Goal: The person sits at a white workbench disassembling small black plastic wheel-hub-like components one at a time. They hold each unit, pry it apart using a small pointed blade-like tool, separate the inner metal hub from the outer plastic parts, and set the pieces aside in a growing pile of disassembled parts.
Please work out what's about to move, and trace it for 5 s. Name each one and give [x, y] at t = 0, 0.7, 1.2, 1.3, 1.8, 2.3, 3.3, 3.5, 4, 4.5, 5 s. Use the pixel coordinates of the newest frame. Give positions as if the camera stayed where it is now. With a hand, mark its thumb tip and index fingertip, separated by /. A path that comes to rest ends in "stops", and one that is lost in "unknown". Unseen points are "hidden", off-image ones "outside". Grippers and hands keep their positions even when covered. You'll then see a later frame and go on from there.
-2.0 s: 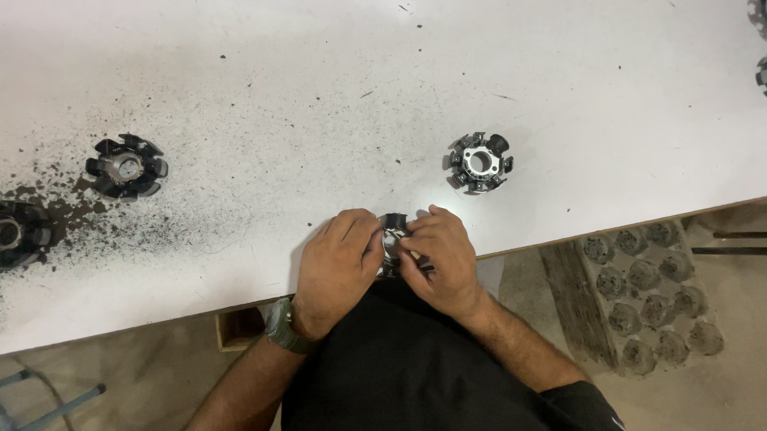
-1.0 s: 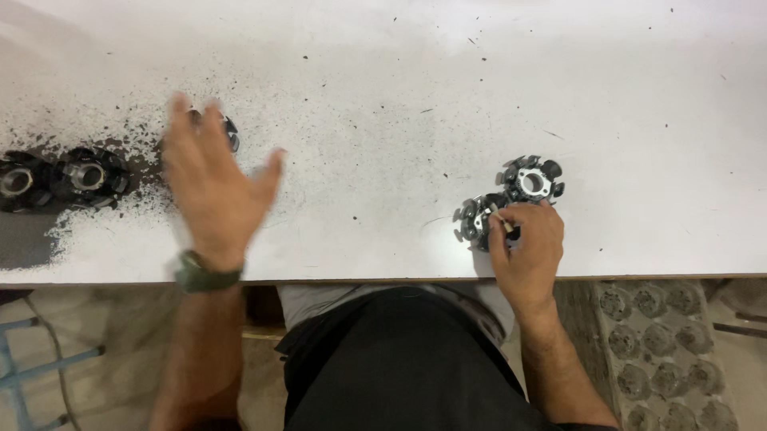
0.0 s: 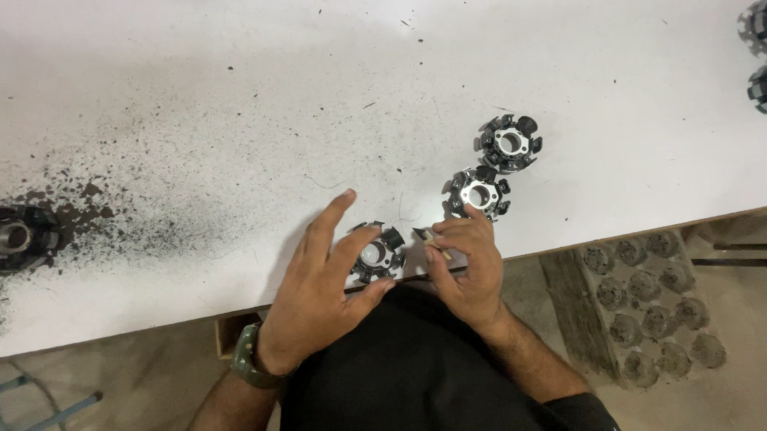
small blade with pale handle: [431, 243] [403, 263] [401, 260] [399, 260] [394, 258] [394, 257] [396, 257] [396, 257] [395, 257] [397, 255] [402, 240]
left hand: [391, 291]/[375, 232] [373, 254]/[364, 239] [368, 249]/[364, 237] [368, 248]/[365, 236] [373, 251]/[366, 246] [366, 251]/[360, 239] [370, 240]/[366, 227] [366, 245]/[361, 235] [363, 247]/[357, 241] [343, 238]/[332, 227] [360, 231]/[357, 219]
right hand: [428, 247]/[438, 241] [394, 261]/[395, 249] [390, 262]/[391, 247] [388, 260]/[387, 247] [384, 259]/[384, 247] [386, 258]/[385, 244] [388, 258]/[386, 245] [387, 258]/[386, 244] [385, 257]/[384, 247] [387, 253]/[386, 242] [391, 238]/[392, 228]

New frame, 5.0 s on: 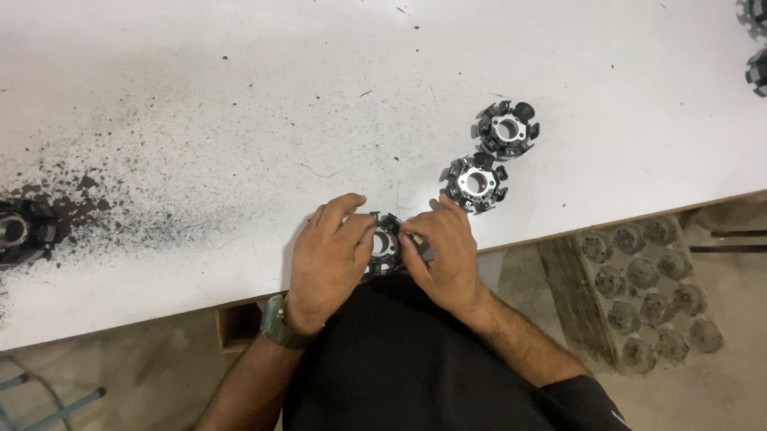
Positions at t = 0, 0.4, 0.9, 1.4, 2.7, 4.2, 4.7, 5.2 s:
black stator core with metal hub: [380, 243] [383, 243] [383, 247] [380, 246] [530, 122] hidden hidden hidden
black stator core with metal hub: [16, 231] [16, 231] [16, 231] [16, 231] [16, 231] [16, 231] [16, 231] [359, 236]
black stator core with metal hub: hidden hidden hidden hidden hidden outside outside [157, 163]
small blade with pale handle: [415, 238] [411, 240] [409, 253] [403, 258] [612, 200] [551, 170] [476, 199] [479, 231]
left hand: [372, 229]/[370, 217] [377, 235]/[375, 222] [365, 241]/[363, 228] [367, 244]/[363, 231] [539, 157]/[554, 83] outside unknown
right hand: [404, 236]/[405, 227] [399, 240]/[403, 228] [394, 253]/[396, 242] [386, 251]/[390, 243] [608, 208]/[627, 205] [550, 171]/[563, 163] [479, 204]/[485, 194] [479, 237]/[482, 226]

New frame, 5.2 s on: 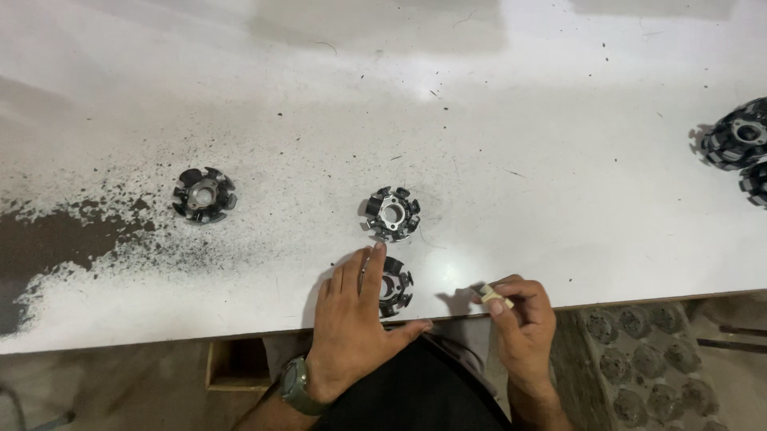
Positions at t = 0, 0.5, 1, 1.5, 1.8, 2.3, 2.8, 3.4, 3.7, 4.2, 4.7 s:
black stator core with metal hub: [382, 286] [401, 295] [394, 296] [399, 296] [402, 293] stops
small blade with pale handle: [493, 296] [449, 292] [430, 291] [431, 294] [431, 311] [425, 312] [428, 310] [428, 310] [437, 303] [435, 297] [434, 296]
left hand: [425, 327]/[375, 248] [414, 316]/[389, 279] [398, 295]/[388, 292] [370, 317]/[364, 295] [404, 302]/[399, 283] [395, 300]/[394, 290] [403, 297]/[397, 293] [402, 295]/[394, 292] [392, 298]/[382, 280] [397, 290]/[394, 273] [399, 295]/[401, 283]
right hand: [491, 301]/[495, 291] [445, 298]/[454, 286] [417, 288]/[426, 276] [419, 291]/[428, 282] [422, 310]/[428, 300] [417, 311]/[419, 300] [419, 309]/[423, 297] [420, 309]/[422, 300] [429, 301]/[434, 291] [422, 296]/[429, 286] [420, 296]/[426, 285]

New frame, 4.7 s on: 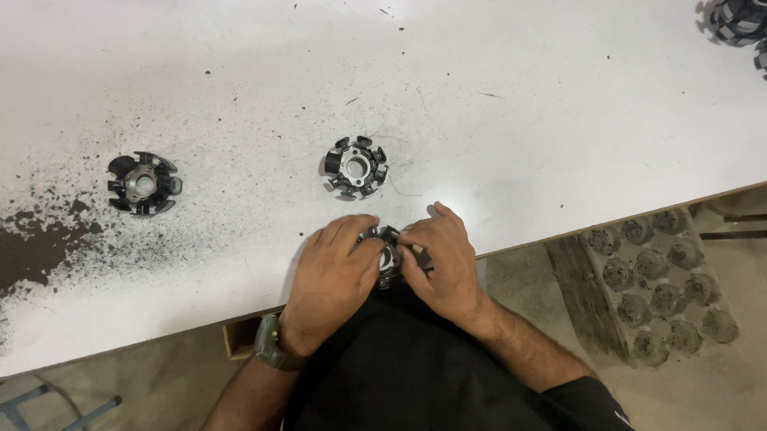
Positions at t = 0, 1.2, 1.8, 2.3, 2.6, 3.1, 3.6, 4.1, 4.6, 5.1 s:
black stator core with metal hub: [379, 256] [339, 263] [472, 195] [490, 184] stops
black stator core with metal hub: [356, 168] [356, 168] [355, 160] [377, 240] [378, 239] [382, 241] [381, 243] [384, 243] [387, 243] [380, 245]
small blade with pale handle: [415, 248] [409, 261] [513, 191] [449, 230] [417, 236] [416, 250] [412, 253] [418, 249] [414, 253] [420, 240]
left hand: [376, 254]/[375, 241] [374, 254]/[369, 245] [387, 189]/[332, 123] [400, 276]/[370, 196] [391, 235]/[373, 233] [387, 248]/[372, 233] [379, 245]/[374, 236] [384, 241]/[376, 238] [382, 242]/[376, 238] [375, 235]/[373, 223]
right hand: [401, 249]/[404, 238] [396, 254]/[395, 248] [499, 193]/[507, 184] [446, 235]/[453, 227] [410, 236]/[412, 225] [408, 250]/[412, 237] [401, 251]/[402, 240] [406, 248]/[408, 238] [406, 252]/[404, 243] [410, 237]/[411, 227]

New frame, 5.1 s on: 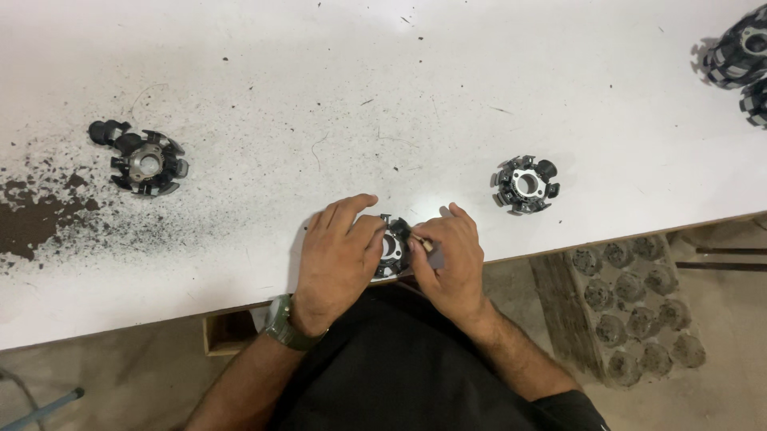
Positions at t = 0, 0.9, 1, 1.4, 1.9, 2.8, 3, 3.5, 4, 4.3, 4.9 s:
black stator core with metal hub: [385, 245] [390, 250] [389, 250] [393, 249] [397, 251] [396, 252] [396, 249] [509, 185] [517, 186] stops
black stator core with metal hub: [146, 164] [146, 164] [146, 164] [146, 164] [146, 164] [146, 164] [146, 164] [139, 161] [354, 240] [371, 248] [369, 249]
small blade with pale handle: [424, 243] [419, 256] [419, 259] [427, 249] [422, 259] [417, 262] [418, 258] [527, 183] [472, 220] [420, 244] [414, 245]
left hand: [380, 235]/[379, 223] [376, 242]/[374, 233] [377, 246]/[375, 234] [388, 253]/[385, 240] [384, 238]/[380, 230] [382, 249]/[379, 238] [382, 257]/[379, 249] [189, 167]/[98, 134] [347, 276]/[339, 198] [376, 269]/[365, 227] [339, 273]/[331, 255]
right hand: [414, 240]/[417, 230] [405, 253]/[408, 245] [405, 255]/[408, 247] [415, 245]/[419, 236] [407, 255]/[412, 247] [400, 255]/[405, 247] [406, 252]/[411, 243] [519, 186]/[529, 180] [467, 224]/[476, 216] [411, 245]/[416, 234] [403, 244]/[409, 233]

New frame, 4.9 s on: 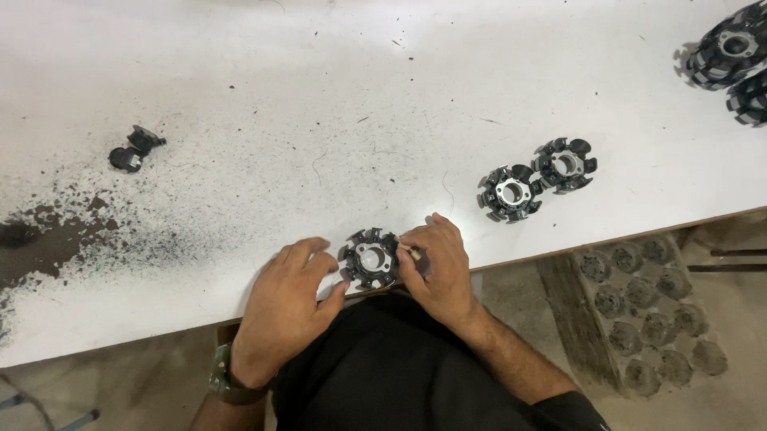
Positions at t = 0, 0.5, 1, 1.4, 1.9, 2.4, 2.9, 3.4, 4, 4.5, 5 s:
small blade with pale handle: [412, 253] [409, 269] [407, 264] [412, 263] [412, 267] [409, 267] [416, 266] [413, 268] [411, 269] [409, 267] [419, 270]
left hand: [341, 282]/[333, 266] [380, 261]/[373, 248] [381, 262]/[376, 253] [384, 253]/[376, 251] [384, 261]/[373, 249] stops
right hand: [402, 252]/[407, 242] [398, 269]/[401, 257] [397, 263]/[399, 252] [403, 264]/[405, 251] [402, 267]/[402, 255] [401, 265]/[399, 255] [406, 265]/[408, 256] [403, 267]/[403, 258] [401, 267]/[401, 257] [400, 266]/[398, 255] [408, 268]/[413, 261]

